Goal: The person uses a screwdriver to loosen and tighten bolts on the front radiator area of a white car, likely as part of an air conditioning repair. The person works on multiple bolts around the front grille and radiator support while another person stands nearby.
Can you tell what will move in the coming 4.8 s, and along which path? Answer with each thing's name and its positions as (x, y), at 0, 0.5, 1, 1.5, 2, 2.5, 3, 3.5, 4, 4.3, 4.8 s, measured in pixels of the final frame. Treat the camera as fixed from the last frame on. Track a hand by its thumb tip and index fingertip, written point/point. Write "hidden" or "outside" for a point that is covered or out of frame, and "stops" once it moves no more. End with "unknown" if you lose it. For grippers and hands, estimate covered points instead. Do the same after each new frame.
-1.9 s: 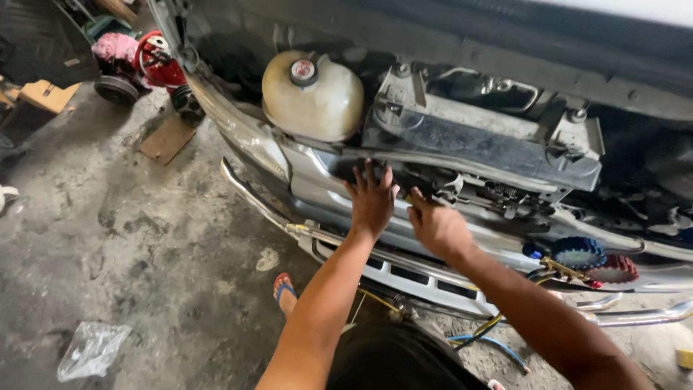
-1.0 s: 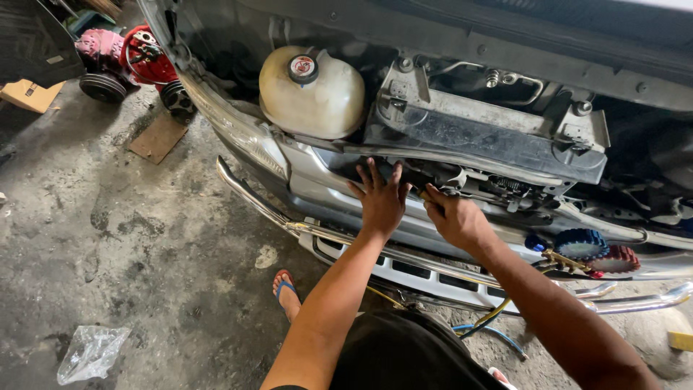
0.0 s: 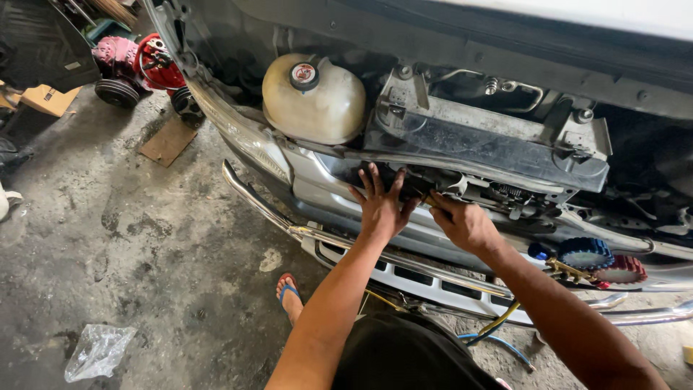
yellow and black handled screwdriver: (426, 198) (423, 200) (426, 197) (421, 192) (424, 190) (425, 189) (427, 194) (426, 197) (423, 200) (420, 200) (413, 206)
left hand: (418, 198)/(403, 168) (417, 207)/(403, 168) (417, 207)/(404, 168) (408, 210)/(400, 184) (401, 203)/(397, 184) (414, 199)/(408, 170) (420, 198)/(414, 175) (420, 197)/(415, 183) (416, 202)/(413, 183) (414, 206)/(413, 186) (407, 207)/(409, 193)
right hand: (432, 211)/(431, 189) (428, 216)/(429, 192) (433, 212)/(432, 188) (428, 206)/(421, 197) (428, 203)/(427, 192) (426, 204)/(422, 191) (435, 193)/(438, 204) (428, 213)/(426, 189) (433, 202)/(432, 201) (425, 211)/(424, 197) (417, 223)/(422, 204)

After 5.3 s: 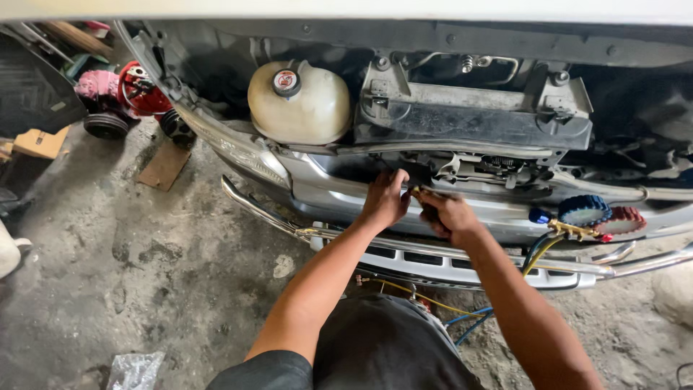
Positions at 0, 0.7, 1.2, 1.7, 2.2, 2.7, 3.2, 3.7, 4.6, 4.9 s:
yellow and black handled screwdriver: (414, 191) (407, 185) (393, 200) (392, 193) (387, 192) (402, 187) (409, 187) (407, 192) (429, 217) (426, 216)
small black plastic clip: hidden hidden hidden (371, 161) (369, 162) (366, 165) (366, 164) (365, 166) (405, 149) hidden
left hand: (408, 195)/(406, 175) (406, 194)/(403, 172) (402, 203)/(396, 172) (381, 166)/(375, 146) (378, 165)/(374, 147) (381, 164)/(375, 147) (380, 159)/(374, 151) (381, 160)/(377, 150) (424, 143)/(413, 135) outside
right hand: (424, 191)/(417, 200) (410, 194)/(409, 188) (394, 213)/(403, 197) (395, 205)/(397, 196) (387, 208)/(395, 191) (407, 200)/(407, 189) (411, 192)/(414, 206) (407, 197)/(402, 190) (432, 237)/(438, 213) (428, 240)/(435, 215)

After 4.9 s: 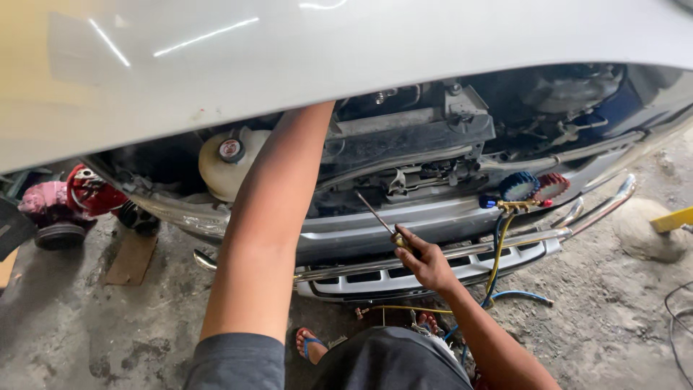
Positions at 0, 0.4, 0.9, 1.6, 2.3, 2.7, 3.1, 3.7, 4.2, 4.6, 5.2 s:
yellow and black handled screwdriver: (391, 231) (417, 238) (466, 247) (443, 245) (435, 245) (438, 242) (325, 240) (289, 228) stops
left hand: (348, 11)/(339, 10) (354, 5)/(348, 6) (400, 196)/(395, 183) (385, 208)/(378, 184) (384, 203)/(373, 173) (326, 206)/(320, 201) (264, 218)/(245, 213) stops
right hand: (399, 252)/(399, 227) (421, 258)/(426, 233) (461, 270)/(471, 255) (449, 270)/(459, 245) (445, 272)/(451, 250) (451, 272)/(454, 249) (348, 260)/(342, 236) (306, 245)/(298, 222) stops

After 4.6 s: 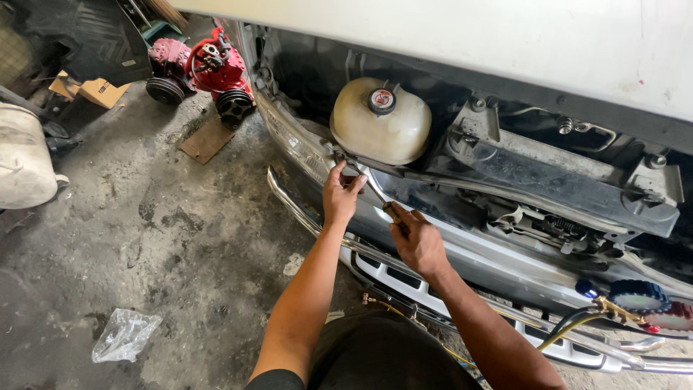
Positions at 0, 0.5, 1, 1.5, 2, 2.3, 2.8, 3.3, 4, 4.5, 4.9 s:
yellow and black handled screwdriver: (383, 202) (383, 202) (369, 206) (375, 197) (379, 202) (381, 199) (389, 195) (396, 191) (397, 189) (390, 207) (393, 212)
left hand: (366, 175)/(347, 159) (364, 176)/(345, 160) (360, 175)/(348, 156) (361, 171)/(345, 157) (366, 175)/(348, 158) (369, 172)/(348, 155) (369, 168)/(347, 153) (370, 166)/(347, 154) (365, 164)/(344, 158) (355, 161)/(349, 160) (353, 169)/(348, 157)
right hand: (392, 226)/(395, 200) (392, 226)/(395, 199) (370, 235)/(382, 209) (383, 213)/(385, 202) (388, 221)/(391, 200) (392, 218)/(389, 201) (399, 210)/(397, 190) (409, 206)/(409, 192) (413, 202)/(398, 186) (402, 232)/(400, 210) (403, 236)/(406, 215)

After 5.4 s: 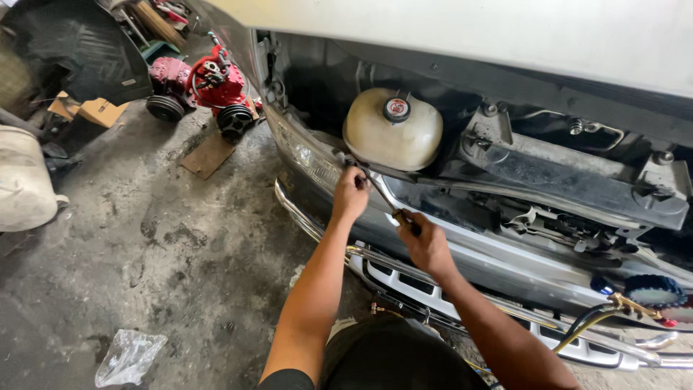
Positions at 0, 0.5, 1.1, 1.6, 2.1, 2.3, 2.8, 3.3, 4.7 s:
yellow and black handled screwdriver: (393, 209) (415, 205) (438, 200) (454, 210) (512, 236) (530, 246) (545, 239) (532, 255) (464, 288)
small black plastic clip: (361, 181) (386, 224) (402, 226) (416, 233) (472, 264) (487, 274) (506, 262) hidden hidden
left hand: (367, 175)/(363, 173) (391, 234)/(389, 226) (397, 227)/(400, 219) (414, 233)/(414, 226) (467, 268)/(465, 264) (484, 273)/(480, 270) (507, 267)/(514, 251) (510, 8)/outside (426, 227)/(429, 218)
right hand: (400, 225)/(404, 210) (412, 230)/(423, 226) (415, 227)/(420, 218) (426, 237)/(432, 229) (483, 266)/(489, 252) (498, 277)/(504, 263) (507, 269)/(514, 257) (492, 277)/(499, 269) (453, 313)/(458, 308)

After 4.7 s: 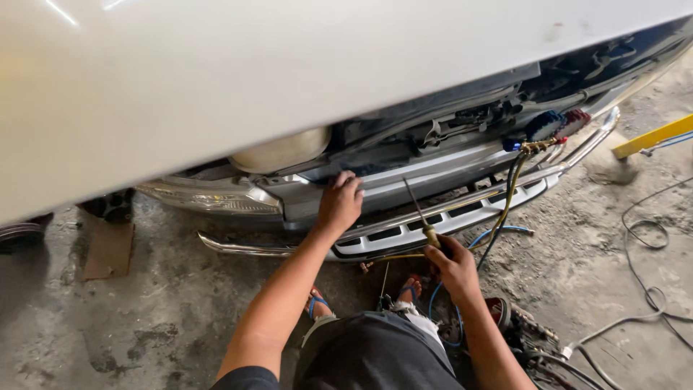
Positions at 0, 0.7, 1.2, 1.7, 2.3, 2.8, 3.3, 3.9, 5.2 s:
yellow and black handled screwdriver: (423, 220) (468, 205) (473, 182) (476, 179) (475, 177) (475, 162) (465, 148) (460, 134) (468, 117)
left hand: (363, 191)/(360, 181) (380, 170)/(363, 145) (437, 154)/(412, 138) (442, 151)/(414, 145) (444, 149)/(417, 148) (437, 150)/(415, 149) (435, 148)/(418, 145) stops
right hand: (428, 247)/(429, 238) (477, 229)/(474, 221) (480, 203)/(484, 183) (488, 202)/(489, 177) (489, 199)/(488, 176) (494, 169)/(485, 169) (494, 159)/(503, 156) (482, 144)/(488, 146) (482, 112)/(484, 108)

